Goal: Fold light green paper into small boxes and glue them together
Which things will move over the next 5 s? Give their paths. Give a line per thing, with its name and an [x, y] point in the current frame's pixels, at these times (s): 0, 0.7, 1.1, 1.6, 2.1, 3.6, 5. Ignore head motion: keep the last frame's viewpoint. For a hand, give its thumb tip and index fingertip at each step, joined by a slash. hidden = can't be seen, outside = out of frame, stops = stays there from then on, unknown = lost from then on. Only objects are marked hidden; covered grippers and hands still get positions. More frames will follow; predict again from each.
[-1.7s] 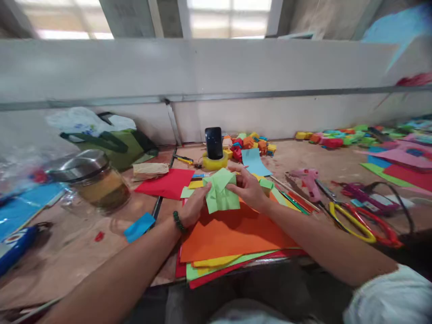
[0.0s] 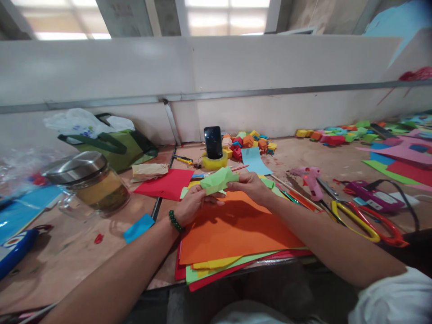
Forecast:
creased light green paper: [218, 182] [220, 178] [219, 178] [218, 181] [218, 184] [220, 189] [221, 195]
left hand: [216, 187]/[220, 186] [219, 189]/[221, 187] [219, 187]/[218, 185] [217, 186]/[207, 172] [217, 185]/[215, 184] [217, 190]/[215, 185] [225, 198]/[217, 203]
right hand: [226, 185]/[224, 187] [226, 187]/[221, 185] [225, 185]/[221, 185] [223, 186]/[229, 173] [221, 188]/[223, 184] [227, 191]/[222, 186] [220, 205]/[220, 203]

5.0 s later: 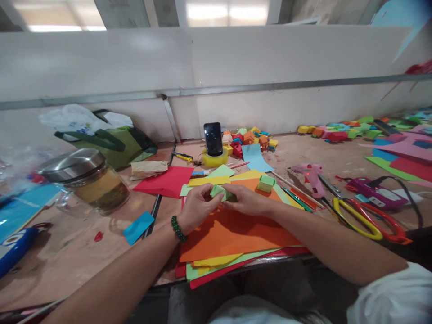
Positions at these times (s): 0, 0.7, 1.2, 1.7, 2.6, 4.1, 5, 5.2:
left hand: [226, 196]/[217, 201] [224, 192]/[218, 201] [226, 192]/[218, 201] [227, 192]/[220, 198] [226, 198]/[225, 176] [229, 206]/[221, 209] stops
right hand: [220, 203]/[220, 201] [219, 202]/[222, 197] [223, 200]/[223, 199] [224, 202]/[222, 200] [224, 207]/[225, 204] [226, 187]/[227, 187] [227, 190]/[227, 182] [228, 192]/[228, 183]

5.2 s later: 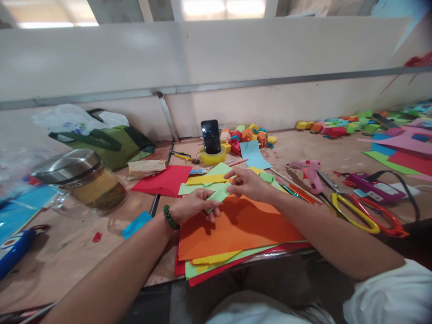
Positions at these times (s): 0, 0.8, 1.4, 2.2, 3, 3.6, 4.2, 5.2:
creased light green paper: [219, 194] [227, 199] [226, 201] [222, 204] [220, 204] [222, 202] [223, 202] [220, 205]
left hand: [227, 204]/[220, 206] [221, 211]/[221, 209] [220, 211]/[219, 215] [209, 219]/[220, 216] [213, 226]/[219, 220] [215, 225]/[218, 219] [212, 227]/[216, 223] unknown
right hand: [226, 190]/[226, 181] [232, 196]/[229, 191] [233, 197]/[228, 192] [234, 197]/[228, 192] [224, 197]/[223, 198] [233, 191]/[231, 188] [233, 189]/[231, 190] [219, 197]/[222, 193]

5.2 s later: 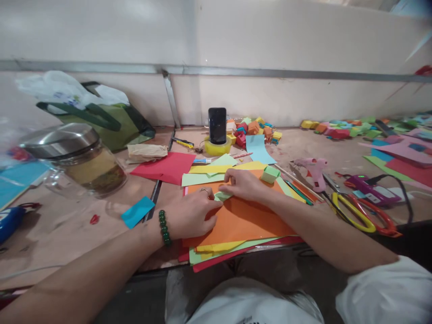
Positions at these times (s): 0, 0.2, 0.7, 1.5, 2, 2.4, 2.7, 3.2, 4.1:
right hand: [222, 187]/[226, 184] [227, 187]/[227, 186] [223, 189]/[223, 187] [236, 181]/[235, 182] [234, 181]/[234, 182] [232, 183]/[233, 182] [232, 191]/[233, 179] [230, 189]/[230, 179] [238, 187]/[232, 166]

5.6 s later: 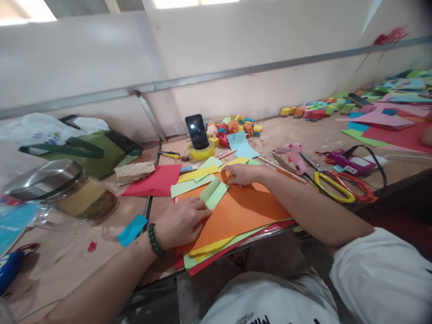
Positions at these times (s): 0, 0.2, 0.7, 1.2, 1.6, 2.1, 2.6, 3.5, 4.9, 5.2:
creased light green paper: [214, 193] [214, 193] [204, 198] [210, 200] [212, 198] [207, 196] [211, 193] [204, 204] [205, 176] [208, 175]
left hand: [202, 218]/[212, 218] [208, 216]/[213, 216] [203, 199]/[206, 196] [198, 201]/[202, 188] [200, 199]/[193, 203] [193, 199]/[199, 192] [202, 210]/[213, 208] [202, 196]/[208, 195] [208, 174]/[207, 174] [205, 172]/[206, 172]
right hand: [228, 182]/[222, 174] [219, 183]/[220, 182] [208, 188]/[202, 175] [206, 197]/[195, 177] [212, 181]/[205, 173] [215, 197]/[213, 200] [217, 199]/[211, 179] [208, 187]/[205, 189] [213, 181]/[209, 156] [215, 167]/[215, 161]

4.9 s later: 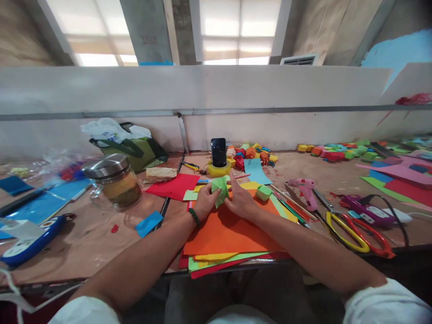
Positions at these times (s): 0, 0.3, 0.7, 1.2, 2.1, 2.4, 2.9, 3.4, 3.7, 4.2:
creased light green paper: [219, 190] [223, 189] [222, 190] [222, 191] [231, 198] [228, 199] [223, 194] [226, 202] [224, 204] [219, 208]
left hand: [223, 189]/[222, 189] [221, 186]/[221, 187] [222, 187]/[220, 185] [221, 190]/[220, 189] [221, 192]/[221, 195] [211, 178]/[209, 181] [226, 192]/[226, 192] [226, 199]/[223, 200] [226, 200]/[223, 201] [224, 200]/[217, 206]
right hand: [226, 196]/[226, 173] [231, 184]/[232, 179] [229, 187]/[233, 190] [239, 180]/[237, 179] [232, 196]/[230, 194] [235, 202]/[232, 198] [227, 193]/[228, 184] unknown

